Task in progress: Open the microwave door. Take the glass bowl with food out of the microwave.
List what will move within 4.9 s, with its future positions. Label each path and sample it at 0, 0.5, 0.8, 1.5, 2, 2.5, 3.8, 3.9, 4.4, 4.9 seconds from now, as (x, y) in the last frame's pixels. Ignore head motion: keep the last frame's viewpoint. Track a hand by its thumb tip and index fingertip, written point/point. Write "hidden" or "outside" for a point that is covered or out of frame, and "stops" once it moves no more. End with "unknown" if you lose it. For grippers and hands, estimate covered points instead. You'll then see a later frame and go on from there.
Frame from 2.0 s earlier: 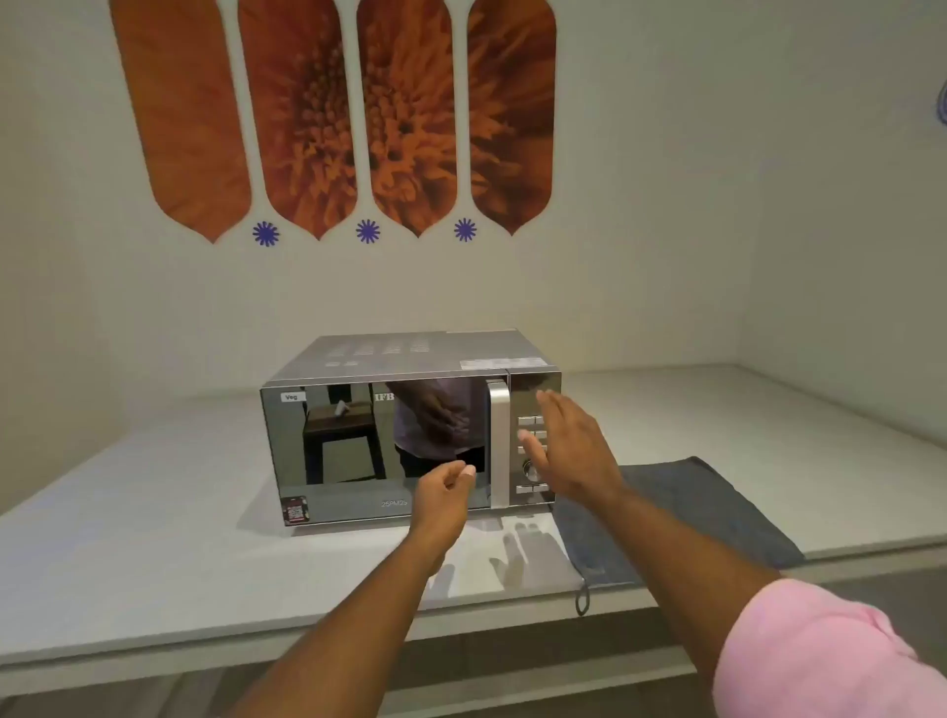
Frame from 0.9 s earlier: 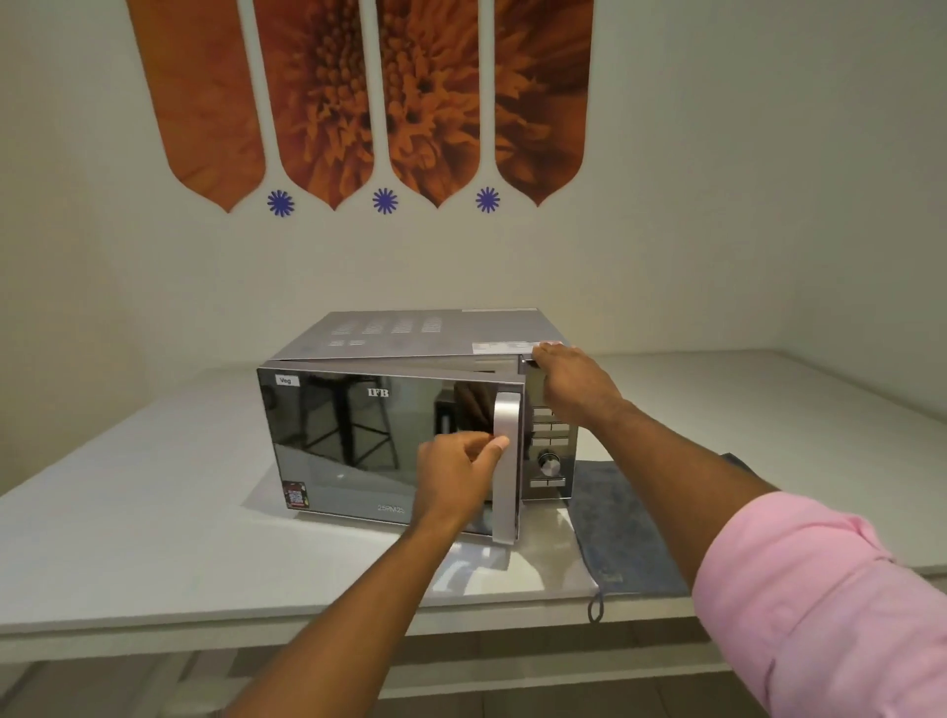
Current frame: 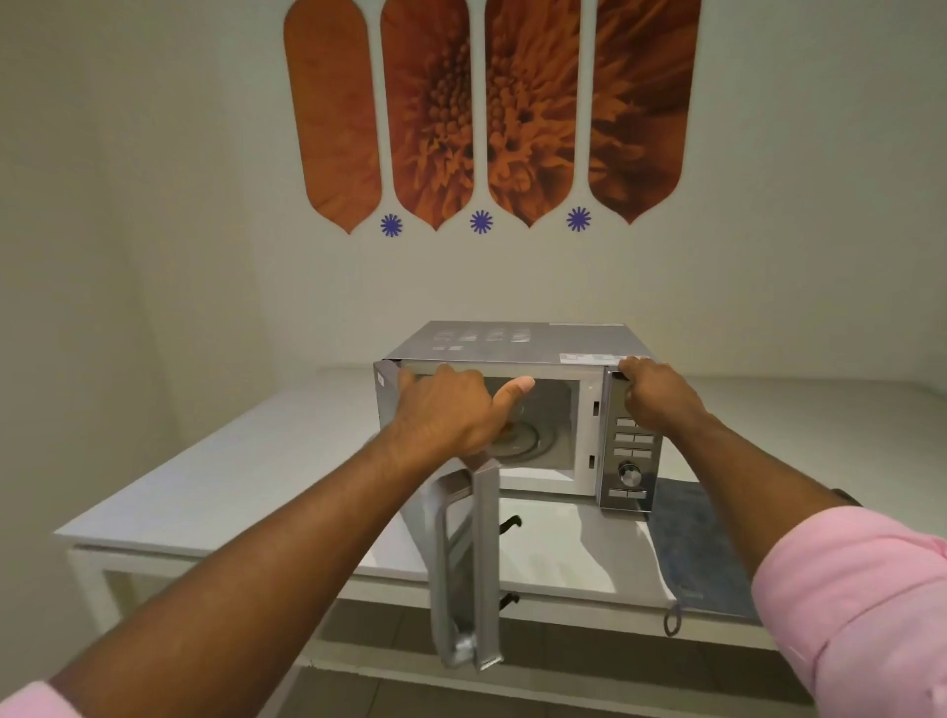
microwave door: (422, 496) (345, 522) (316, 519) (283, 506) stops
glass bowl with orange food: (506, 429) (506, 429) (506, 429) (506, 429) (506, 429) (497, 424) (548, 447) (561, 456) (676, 474) (771, 489)
left hand: (528, 374)/(473, 420) (466, 395)/(404, 415) (431, 407)/(370, 411) (472, 425)/(445, 416) (477, 406)/(483, 417) (461, 387)/(465, 402) (483, 424)/(508, 435) (497, 435)/(518, 448) (605, 459)/(631, 468) (703, 464)/(712, 480)
right hand: (635, 388)/(624, 373) (632, 388)/(626, 379) (627, 390)/(625, 380) (589, 424)/(598, 385) (531, 418)/(532, 423) (518, 394)/(517, 400) (564, 437)/(552, 439) (583, 456)/(571, 448) (695, 486)/(689, 475) (800, 508)/(794, 503)

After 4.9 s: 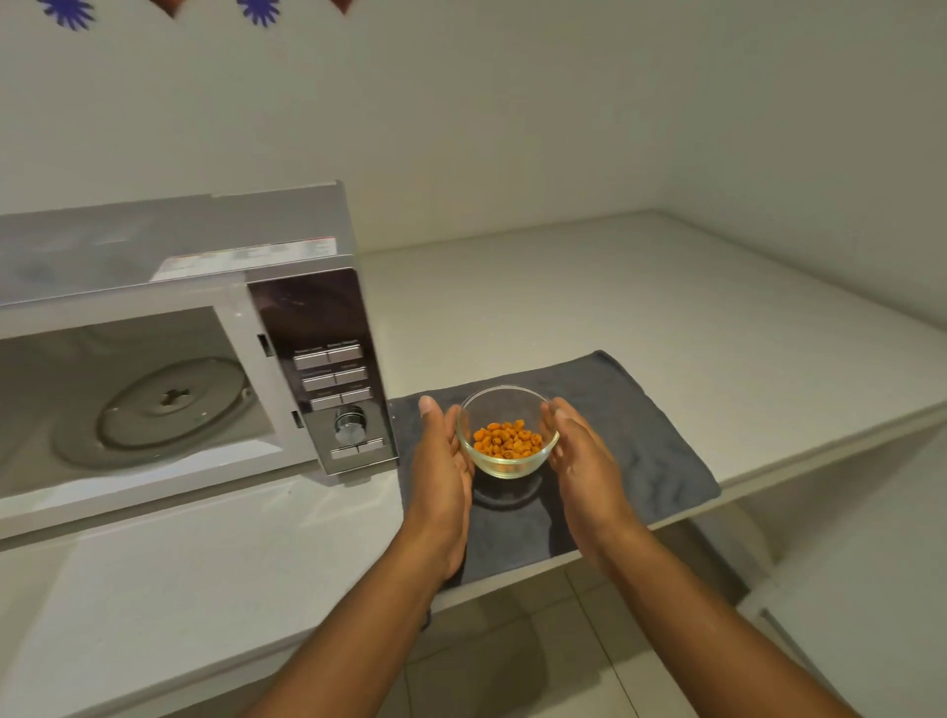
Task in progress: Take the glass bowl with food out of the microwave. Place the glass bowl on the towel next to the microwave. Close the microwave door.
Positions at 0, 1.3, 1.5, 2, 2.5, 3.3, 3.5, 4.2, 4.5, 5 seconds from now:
microwave door: outside outside outside outside outside outside outside (29, 457) (26, 455) (13, 457)
glass bowl with orange food: (507, 432) outside outside outside outside outside outside outside outside hidden
left hand: (431, 399)/(460, 402) (410, 409)/(386, 347) (229, 384)/(220, 292) outside outside outside outside outside outside outside
right hand: (555, 417)/(552, 402) (500, 377)/(564, 311) (379, 338)/(465, 242) (201, 327)/(229, 228) (220, 359)/(248, 276) (202, 309)/(244, 304) (178, 293)/(236, 307) (235, 307)/(255, 300) (238, 293)/(249, 295) (239, 277)/(251, 286)

